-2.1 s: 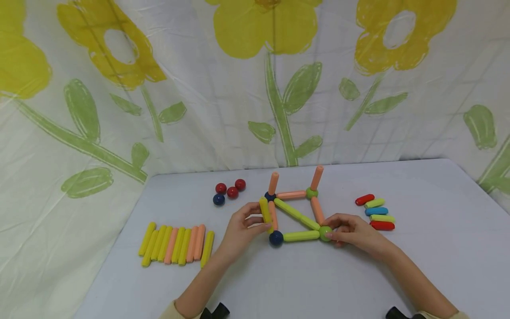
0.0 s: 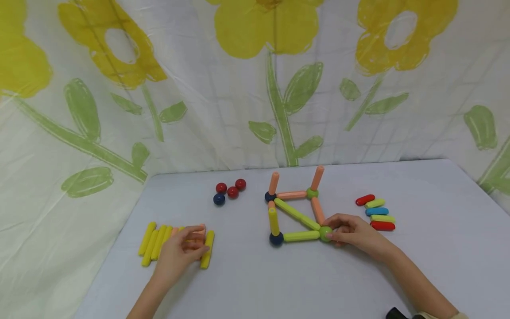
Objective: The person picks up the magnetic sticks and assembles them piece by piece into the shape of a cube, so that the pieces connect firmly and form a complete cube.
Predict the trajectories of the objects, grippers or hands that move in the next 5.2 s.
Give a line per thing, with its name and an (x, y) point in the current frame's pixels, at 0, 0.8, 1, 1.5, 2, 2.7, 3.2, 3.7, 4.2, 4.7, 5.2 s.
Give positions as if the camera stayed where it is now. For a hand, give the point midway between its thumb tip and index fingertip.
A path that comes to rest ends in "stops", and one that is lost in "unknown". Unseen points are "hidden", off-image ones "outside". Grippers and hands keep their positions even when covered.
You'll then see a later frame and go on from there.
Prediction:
yellow magnetic stick: (207, 249) (218, 249) (221, 249) (222, 248) (229, 247) (288, 261) (316, 230) (321, 224) stops
left hand: (204, 238) (219, 242) (222, 241) (223, 239) (230, 238) (289, 252) (314, 225) (319, 221) (319, 219) (299, 202) (234, 178)
right hand: (322, 230) (322, 230) (322, 230) (322, 229) (320, 214) (313, 212) stops

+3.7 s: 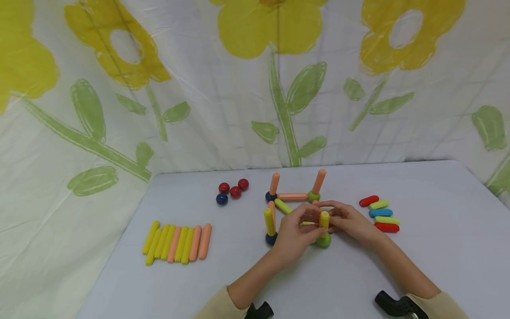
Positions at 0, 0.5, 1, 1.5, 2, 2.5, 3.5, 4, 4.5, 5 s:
dark blue magnetic ball: (222, 198) (222, 198) (222, 198) (223, 198) (224, 198) (224, 198) (214, 198) (209, 212) (211, 216) (216, 208)
left hand: (322, 222) (322, 220) (302, 202) (236, 178) (220, 191) (221, 196) (212, 195) (207, 211) (210, 214) (214, 207)

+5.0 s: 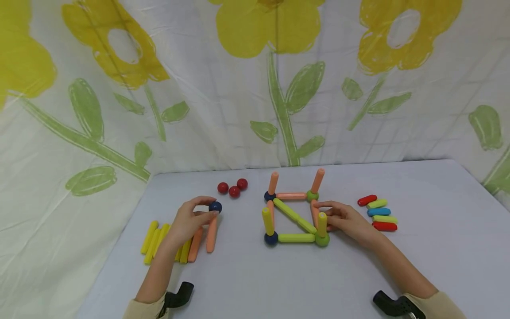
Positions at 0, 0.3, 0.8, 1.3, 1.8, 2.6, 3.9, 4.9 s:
dark blue magnetic ball: (215, 207) (217, 205) (228, 189) (252, 175) (273, 168) (267, 169) stops
salmon pink magnetic stick: (212, 234) (216, 231) (226, 215) (247, 199) (269, 189) stops
left hand: (213, 206) (214, 202) (225, 186) (249, 171) (270, 165) (263, 166) (259, 170) (227, 182)

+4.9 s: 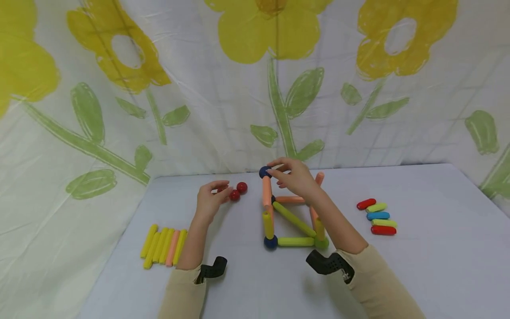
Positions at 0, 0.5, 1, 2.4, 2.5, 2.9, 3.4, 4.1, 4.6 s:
red magnetic ball: (234, 195) (234, 195) (236, 195) (259, 204) (259, 205) (264, 207) (265, 211) stops
left hand: (227, 185) (231, 191) (233, 192) (254, 202) (254, 203) (258, 205) (258, 211) stops

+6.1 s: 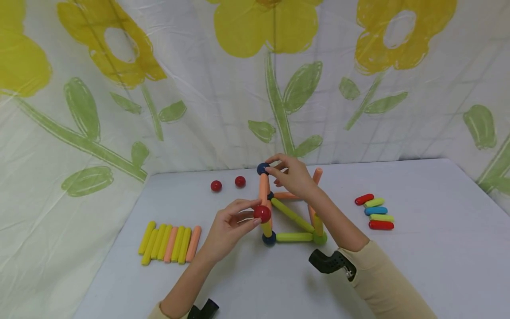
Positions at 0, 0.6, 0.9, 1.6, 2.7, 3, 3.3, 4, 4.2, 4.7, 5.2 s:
red magnetic ball: (216, 186) (216, 186) (216, 186) (216, 186) (216, 186) (216, 186) (216, 186) (214, 185) (215, 183) (221, 178) (233, 171)
left hand: (258, 211) (258, 209) (258, 210) (253, 207) (208, 184) (211, 183) (212, 183) (209, 184) (211, 181) (217, 177) (228, 170)
right hand: (262, 167) (266, 165) (266, 165) (272, 169) (308, 207) (311, 224) (314, 231) stops

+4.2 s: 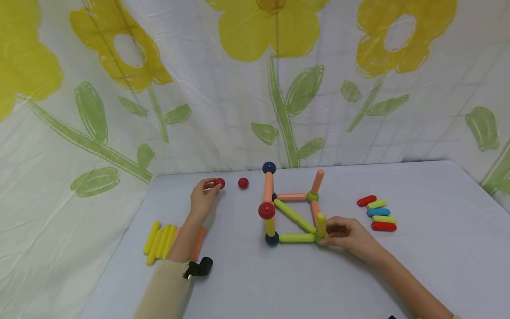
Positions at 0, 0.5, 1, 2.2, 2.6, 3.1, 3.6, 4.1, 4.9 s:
red magnetic ball: (219, 183) (225, 179) (236, 172) (310, 187) (316, 197) (323, 204) (321, 207) stops
left hand: (215, 182) (220, 178) (232, 171) (306, 188) (312, 198) (317, 203) stops

